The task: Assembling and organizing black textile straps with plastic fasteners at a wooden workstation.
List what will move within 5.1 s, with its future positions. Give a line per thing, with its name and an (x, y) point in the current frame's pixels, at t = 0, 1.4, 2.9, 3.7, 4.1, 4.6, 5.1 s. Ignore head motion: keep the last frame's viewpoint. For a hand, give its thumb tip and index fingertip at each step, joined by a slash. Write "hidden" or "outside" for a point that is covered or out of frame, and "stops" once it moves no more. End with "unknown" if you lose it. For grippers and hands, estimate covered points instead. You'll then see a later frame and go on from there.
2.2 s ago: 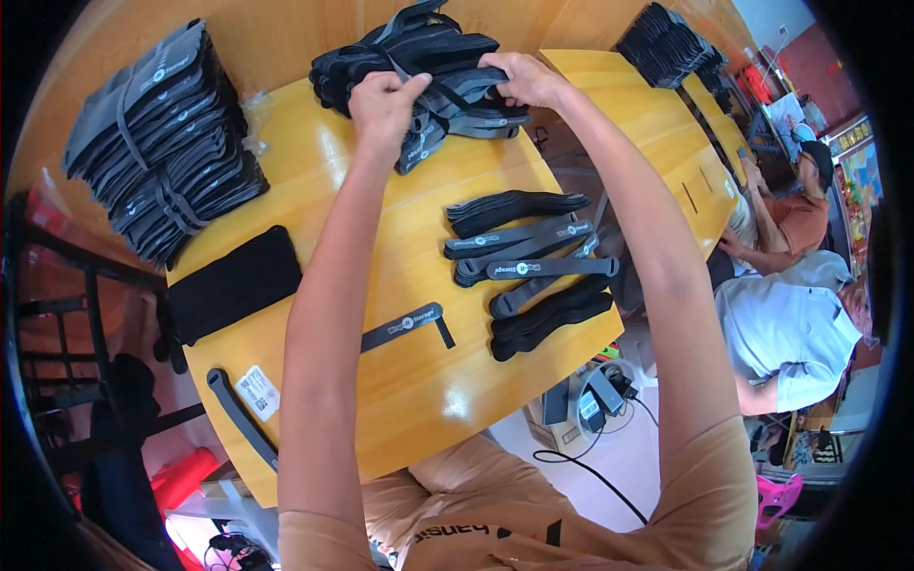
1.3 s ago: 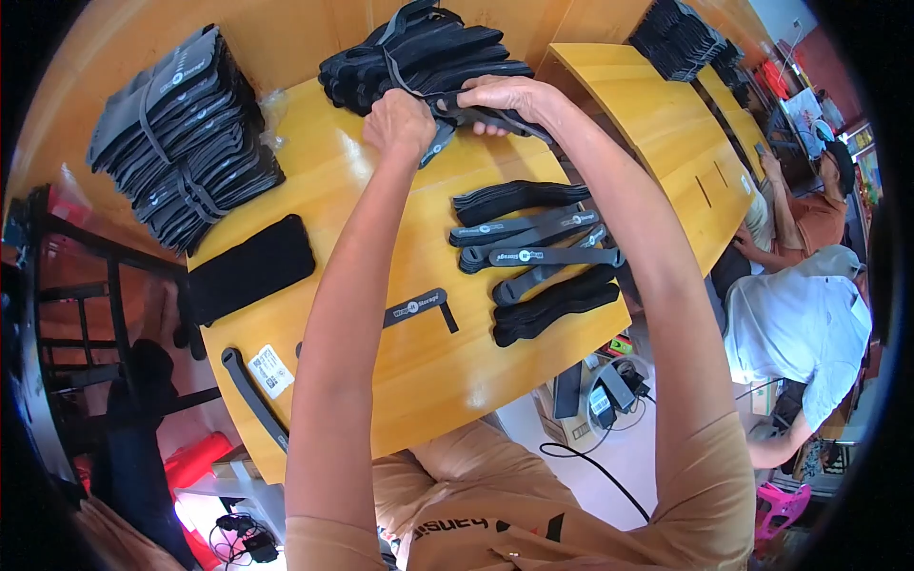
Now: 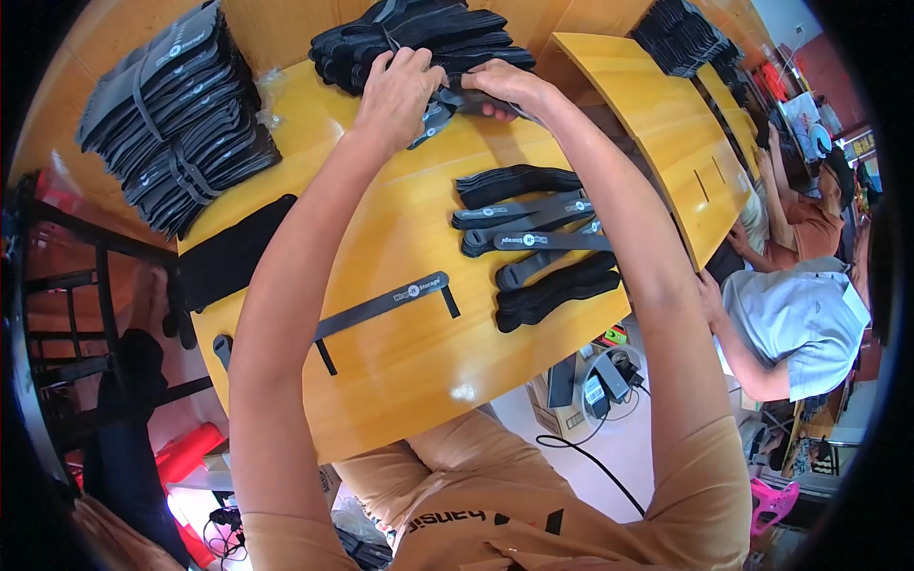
large tied bundle of black straps: (414, 43) (399, 52) (397, 65) (439, 64) (439, 63) (434, 73) (443, 76)
stack of black and gray straps: (478, 104) (489, 112) (504, 112) (491, 120) (461, 123) (438, 91) (450, 76)
left hand: (413, 102)/(434, 86) (416, 125)/(422, 104) (430, 120)/(431, 109) (461, 132)/(426, 68) (436, 117)/(382, 85) (453, 115)/(390, 97) (454, 117)/(400, 100)
right hand: (457, 81)/(474, 101) (475, 84)/(480, 109) (504, 110)/(500, 121) (484, 97)/(497, 113) (452, 130)/(451, 110) (484, 86)/(455, 64) (480, 58)/(468, 47)

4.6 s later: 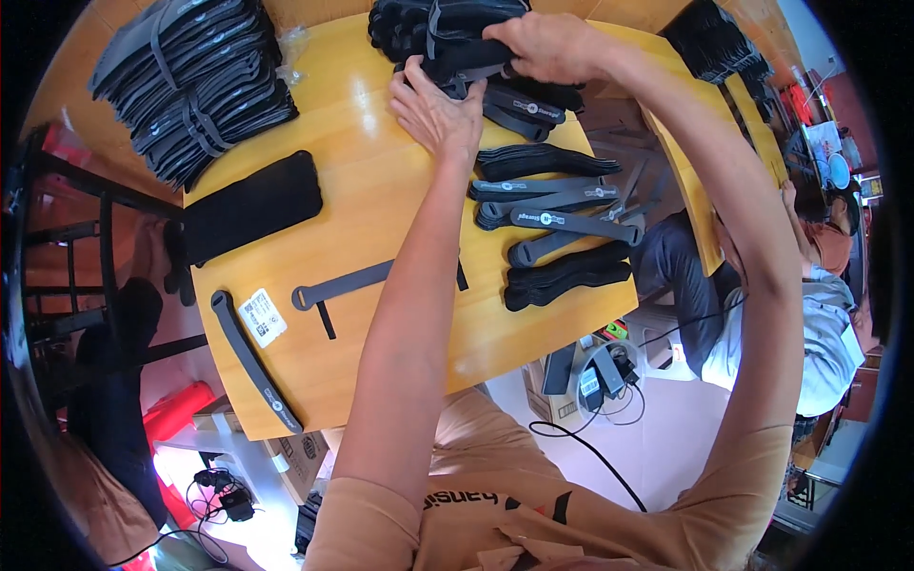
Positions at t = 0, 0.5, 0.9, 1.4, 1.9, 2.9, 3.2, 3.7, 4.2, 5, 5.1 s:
large tied bundle of black straps: (464, 43) (473, 47) (464, 48) (468, 62) (481, 50) (473, 50) (475, 49) (483, 50) (491, 48) (482, 48) (483, 50)
stack of black and gray straps: (468, 60) (480, 46) (515, 68) (537, 236) (546, 199) (564, 201) stops
stack of black and gray straps: hidden hidden hidden hidden hidden (511, 57) (506, 53) (508, 30) (566, 84) (567, 236) (560, 244)
left hand: (479, 87)/(417, 62) (480, 89)/(427, 66) (476, 90)/(424, 62) (441, 75)/(399, 69) (464, 75)/(413, 67) (451, 78)/(410, 71) (468, 77)/(410, 67) (469, 79)/(420, 65) (467, 77)/(425, 66) (458, 73)/(411, 64) (456, 75)/(410, 66)
right hand: (515, 61)/(488, 36) (513, 32)/(502, 21) (567, 81)/(562, 82) (619, 239)/(590, 208) (587, 218)/(572, 170) (558, 85)/(570, 61) (547, 84)/(559, 52) (560, 49)/(569, 39) (622, 118)/(615, 85) (637, 248)/(619, 209) (629, 262)/(614, 214)

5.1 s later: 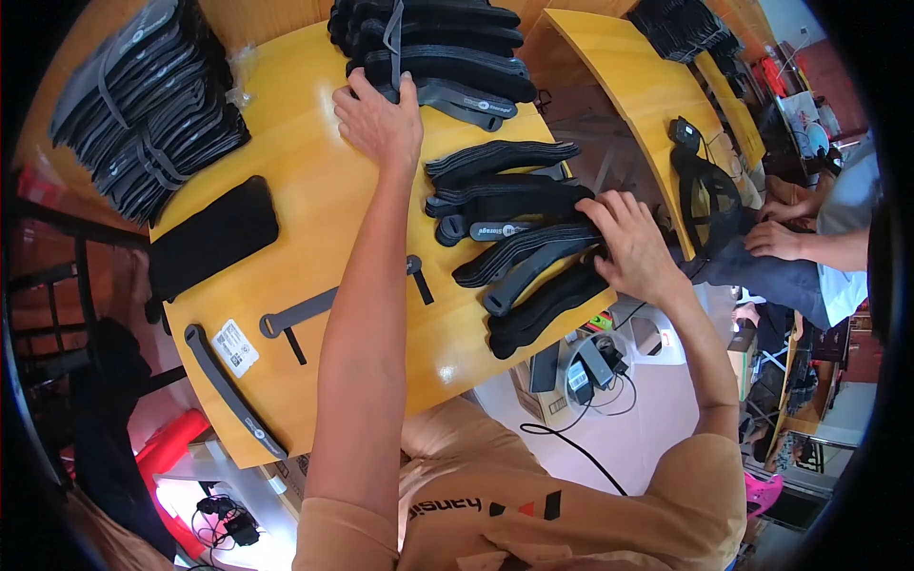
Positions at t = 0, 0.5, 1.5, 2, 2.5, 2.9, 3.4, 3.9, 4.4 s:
large tied bundle of black straps: (433, 49) (436, 47) (427, 58) (431, 58) (435, 54) (450, 38) (438, 55) stops
stack of black straps: hidden hidden (438, 38) (442, 37) (469, 57) (453, 91) (587, 222) (543, 288) (551, 286)
left hand: (406, 78)/(358, 73) (410, 77)/(362, 72) (413, 78)/(358, 77) (411, 79)/(360, 78) (412, 83)/(376, 71) (431, 73)/(398, 65) (408, 73)/(366, 66) stops
right hand: (603, 256)/(583, 208) (559, 112)/(553, 77) (467, 44)/(483, 24) (453, 36)/(477, 25) (499, 62)/(491, 61) (532, 133)/(559, 93) (659, 239)/(636, 193) (598, 287)/(587, 250) (560, 72)/(552, 48)

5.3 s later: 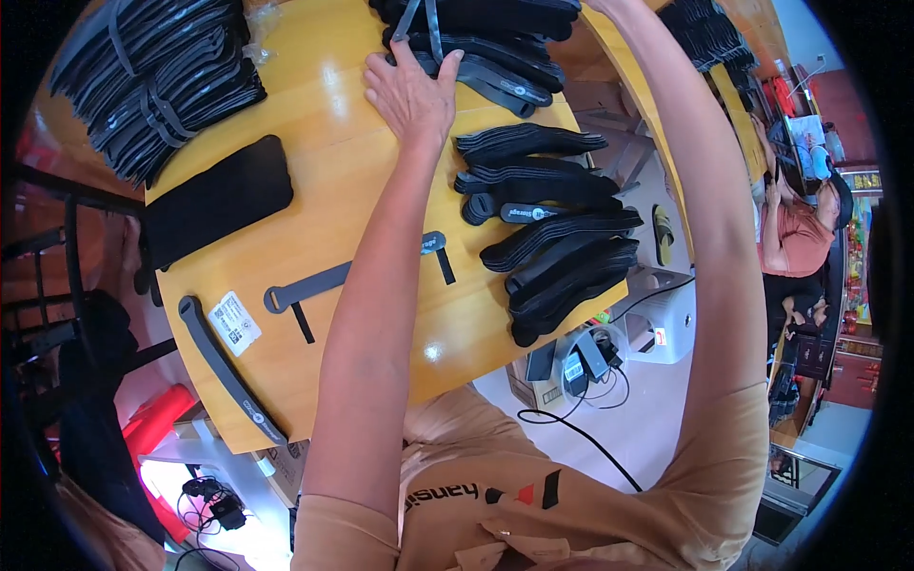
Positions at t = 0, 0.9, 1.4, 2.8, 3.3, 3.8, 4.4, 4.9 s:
large tied bundle of black straps: (471, 37) (458, 41) (444, 43) (463, 48) (434, 33) (456, 22) (460, 30) (460, 30)
thin stack of black straps with slotted ends: hidden hidden hidden hidden (628, 29) (709, 119) (688, 148) (408, 466)
thin stack of black straps: hidden hidden hidden hidden (632, 22) (730, 119) (746, 191) (426, 489)
left hand: (455, 59)/(400, 42) (514, 51)/outside (503, 45)/outside (535, 52)/outside (489, 33)/outside (464, 93)/(484, 53) (471, 98)/(460, 76) (452, 501)/(424, 406)
right hand: outside (512, 7)/outside outside outside (698, 91)/(692, 43) (725, 228)/(729, 188) (679, 281)/(669, 223) (482, 495)/(463, 487)

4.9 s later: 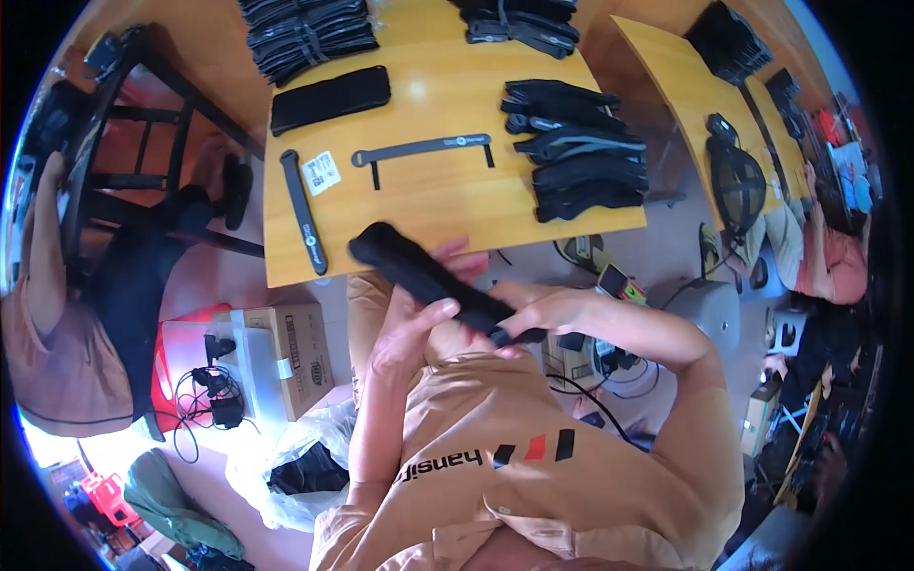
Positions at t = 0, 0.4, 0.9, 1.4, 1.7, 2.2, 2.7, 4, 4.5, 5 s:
thin stack of black straps with slotted ends: (428, 281) (424, 282) (395, 292) (405, 301) (407, 309) (421, 298) (422, 301) (428, 302) stops
thin stack of black straps: (438, 273) (434, 275) (471, 197) (465, 88) (429, 75) (424, 61) stops
stack of black and gray straps: (560, 93) (560, 93) (560, 93) (560, 93) (560, 93) (560, 93) (560, 93) (568, 79) (580, 85) (569, 95)
left hand: (458, 306)/(457, 241) (448, 277)/(455, 258) (411, 272)/(418, 251) (423, 287)/(430, 273) (425, 295)/(431, 285) (430, 284)/(440, 272) (433, 289)/(442, 279) (439, 290)/(449, 281) stops
right hand: (491, 342)/(473, 342) (471, 323)/(469, 308) (501, 252)/(496, 240) (493, 114)/(500, 97) (445, 91)/(446, 80) (635, 145)/(614, 122) (610, 88)/(593, 71) (610, 104)/(605, 78) (623, 113)/(612, 86) (616, 103)/(593, 74)

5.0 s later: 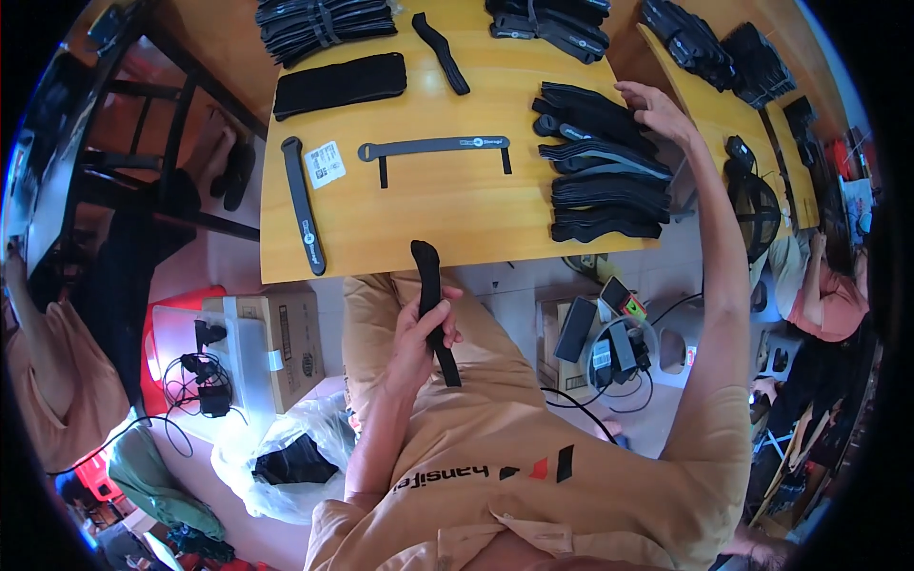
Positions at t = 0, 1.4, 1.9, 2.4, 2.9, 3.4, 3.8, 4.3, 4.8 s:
thin stack of black straps with slotted ends: (433, 313) (440, 270) (435, 299) (465, 316) (463, 294) (385, 308) (393, 256) (450, 268) (485, 313)
left hand: (444, 301)/(456, 292) (435, 268)/(440, 240) (432, 300)/(427, 270) (463, 338)/(468, 318) (431, 325)/(431, 309) (449, 300)/(451, 267) (440, 294)/(450, 272) (493, 331)/(499, 297) (444, 329)/(438, 273)
right hand: (638, 116)/(616, 83) (670, 154)/(648, 123) (608, 209)/(568, 173) (473, 266)/(465, 261) (497, 266)/(491, 242) (457, 319)/(458, 297) (496, 304)/(485, 293) (461, 285)/(457, 238) (491, 331)/(461, 300)

